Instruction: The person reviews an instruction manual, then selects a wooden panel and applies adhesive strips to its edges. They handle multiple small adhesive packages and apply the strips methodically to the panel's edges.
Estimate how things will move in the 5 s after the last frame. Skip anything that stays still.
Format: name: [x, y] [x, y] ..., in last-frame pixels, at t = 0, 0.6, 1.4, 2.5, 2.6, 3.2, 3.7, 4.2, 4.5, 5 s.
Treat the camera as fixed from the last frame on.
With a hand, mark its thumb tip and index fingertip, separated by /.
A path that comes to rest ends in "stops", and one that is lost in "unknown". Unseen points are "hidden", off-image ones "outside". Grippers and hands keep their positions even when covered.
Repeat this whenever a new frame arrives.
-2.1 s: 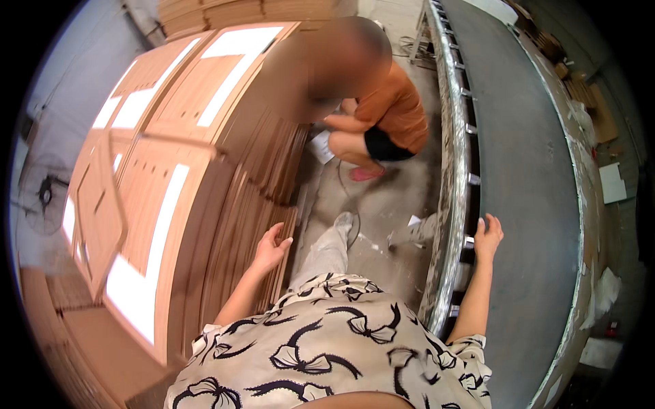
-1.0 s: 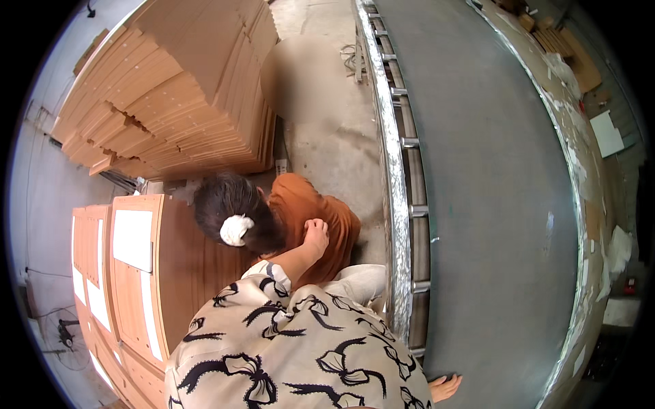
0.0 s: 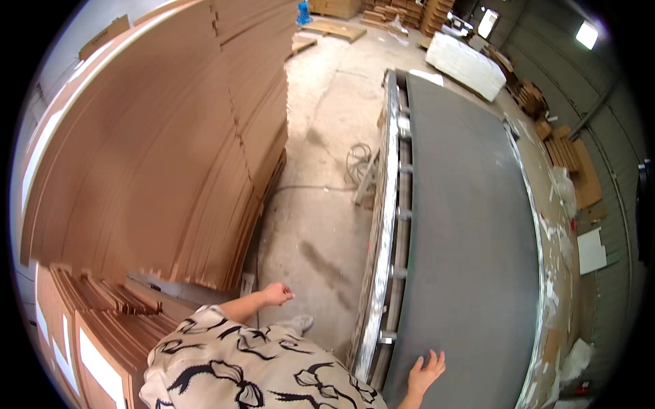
left hand: [293, 300]/[288, 301] [294, 176]/[291, 177] [339, 79]/[340, 80] [378, 42]/[376, 45] [380, 41]/[377, 45] [394, 31]/[393, 35] [401, 26]/[400, 29] [406, 24]/[405, 27] [411, 20]/[409, 23] [417, 21]/[414, 24]
right hand: [424, 364]/[435, 357] [415, 195]/[418, 190] [405, 70]/[405, 71] [404, 55]/[406, 57] [402, 44]/[402, 46] [416, 40]/[415, 42] [418, 32]/[418, 34] [422, 31]/[423, 32] [423, 29]/[424, 31] [427, 24]/[428, 26]

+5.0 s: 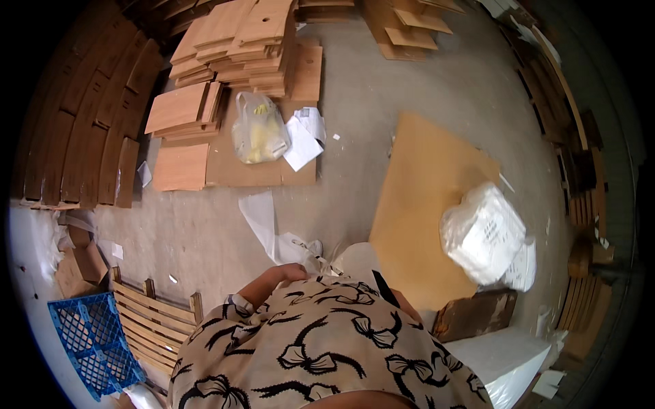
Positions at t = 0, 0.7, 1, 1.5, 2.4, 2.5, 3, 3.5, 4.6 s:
stack of wooden panels: [264, 26] [264, 26] [264, 26] [264, 26] [279, 26] [279, 26] [309, 27] [355, 73] [325, 106]
wooden panel with a round hole: [264, 20] [264, 20] [264, 20] [264, 20] [281, 23] [282, 23] [313, 24] [358, 72] [329, 106]
left hand: [312, 281]/[304, 273] [343, 147]/[337, 152] [351, 100]/[342, 109] [268, 51]/[272, 56] [266, 46]/[270, 60] [260, 46]/[267, 61] [288, 53]/[302, 66] [345, 112]/[364, 123] [313, 141]/[322, 142]
right hand: [383, 295]/[384, 296] [411, 136]/[417, 142] [406, 95]/[411, 99] outside [296, 0]/[296, 1] outside/[296, 2] outside/[325, 4] [345, 40]/[357, 43] [321, 67]/[327, 68]

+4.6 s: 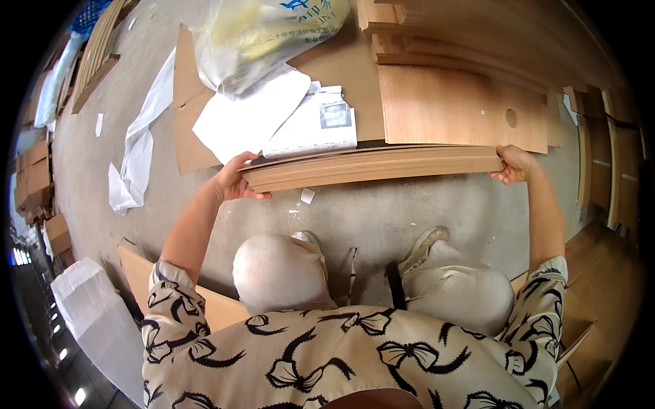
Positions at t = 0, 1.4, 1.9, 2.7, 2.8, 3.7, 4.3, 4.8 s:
stack of wooden panels: [374, 166] [360, 163] stops
plastic bag of labels: [268, 36] [260, 9] [268, 18] [262, 67] [264, 63] [245, 71] stops
label sheet with yellow backing: hidden hidden hidden [246, 69] [246, 69] [227, 47] [333, 241] [387, 248]
left hand: [254, 153]/[270, 172] [221, 95]/[222, 84] [278, 63]/[288, 63] [223, 68]/[221, 57] [241, 55]/[241, 41] [224, 52]/[224, 47] [270, 178]/[263, 121] [378, 259]/[402, 223]
right hand: [495, 148]/[493, 163] [487, 240]/[484, 237] [458, 272]/[461, 259] [360, 73]/[372, 56] [368, 81]/[378, 61] [402, 212]/[403, 188] [349, 268]/[343, 232] [416, 282]/[450, 230]

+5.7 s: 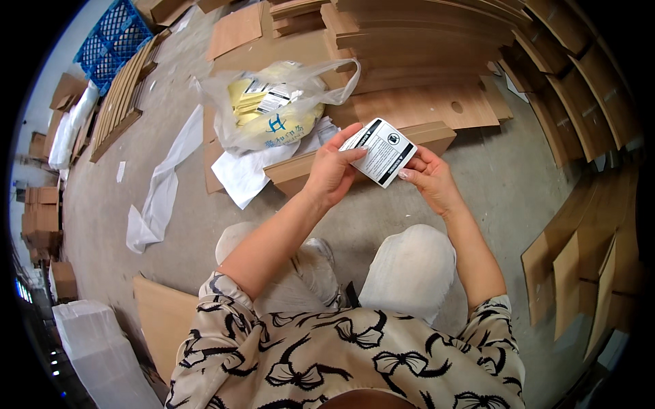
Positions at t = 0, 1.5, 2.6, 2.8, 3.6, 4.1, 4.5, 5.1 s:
label sheet with yellow backing: [379, 152] [396, 187] [381, 191] stops
left hand: [364, 150]/[362, 126] [391, 181]/[396, 169] [376, 174]/[383, 166] [376, 178]/[384, 168] [375, 175]/[381, 169] [374, 178]/[379, 171] stops
right hand: [402, 170]/[400, 145] [408, 178]/[407, 174] [390, 180]/[388, 174] [390, 183]/[388, 178] [391, 183]/[386, 176] [390, 184]/[386, 179] [390, 185]/[388, 178] [391, 186]/[388, 183]

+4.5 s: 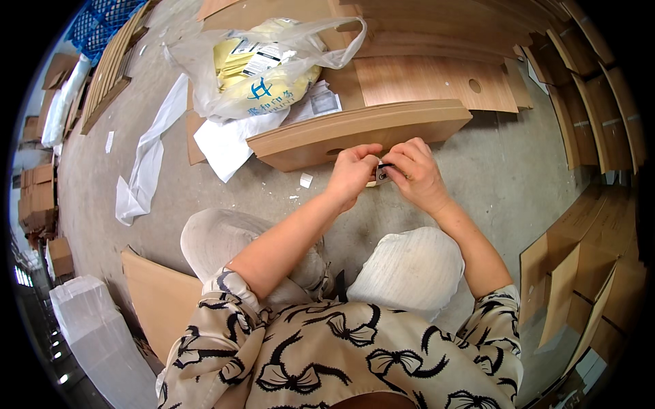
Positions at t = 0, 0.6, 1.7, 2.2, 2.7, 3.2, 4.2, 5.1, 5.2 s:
label sheet with yellow backing: [378, 176] [378, 175] [395, 192] [402, 193] [389, 193] [388, 185] [386, 170] [340, 188] [338, 194]
white warning sticker: hidden hidden [420, 159] [432, 156] [435, 139] [442, 130] stops
left hand: [377, 159]/[383, 150] [377, 162]/[384, 153] [421, 161]/[418, 147] [419, 158]/[417, 159] [407, 166]/[414, 148] [412, 151]/[425, 140] [391, 151]/[405, 139] [345, 146]/[334, 143] [346, 152]/[335, 149]
right hand: [392, 170]/[390, 162] [393, 171]/[389, 168] [433, 159]/[431, 153] [442, 157]/[442, 148] [449, 141]/[449, 137] [449, 133]/[449, 129] [437, 139]/[440, 140] [464, 118]/[467, 118] [464, 118]/[468, 120]

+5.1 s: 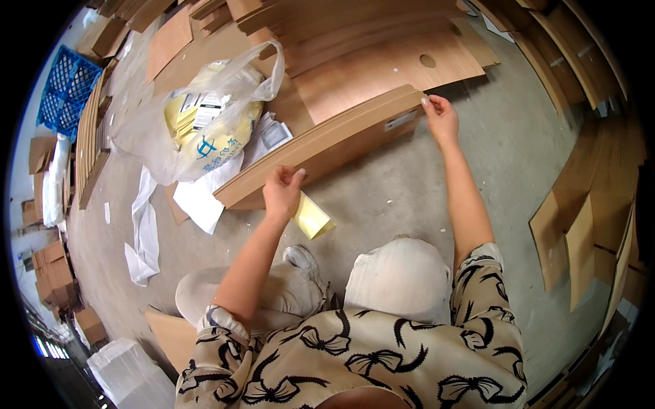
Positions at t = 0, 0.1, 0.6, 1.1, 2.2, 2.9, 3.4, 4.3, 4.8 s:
wooden panel with a round hole: [327, 160] [327, 159] [347, 168] [359, 194] [347, 198] stops
label sheet with yellow backing: [311, 216] [311, 222] [297, 230] [319, 186] [354, 183] [351, 201] [378, 193] [384, 181] [375, 182]
white warning sticker: hidden hidden hidden hidden [356, 178] [395, 165] [404, 155] [390, 136] [386, 133]
left hand: [304, 173]/[294, 173] [307, 178]/[297, 178] [302, 172]/[302, 175] [304, 143]/[305, 151] [353, 188]/[362, 170] [340, 182]/[346, 173] [390, 157]/[385, 158] [385, 137]/[378, 146] [376, 139]/[366, 149]
right hand: [423, 101]/[428, 99] [424, 101]/[430, 100] [432, 117]/[435, 112] [431, 169]/[445, 157] [368, 179]/[363, 172] [404, 158]/[406, 156] [411, 148]/[412, 136] [403, 128]/[408, 126] [396, 129]/[401, 135]

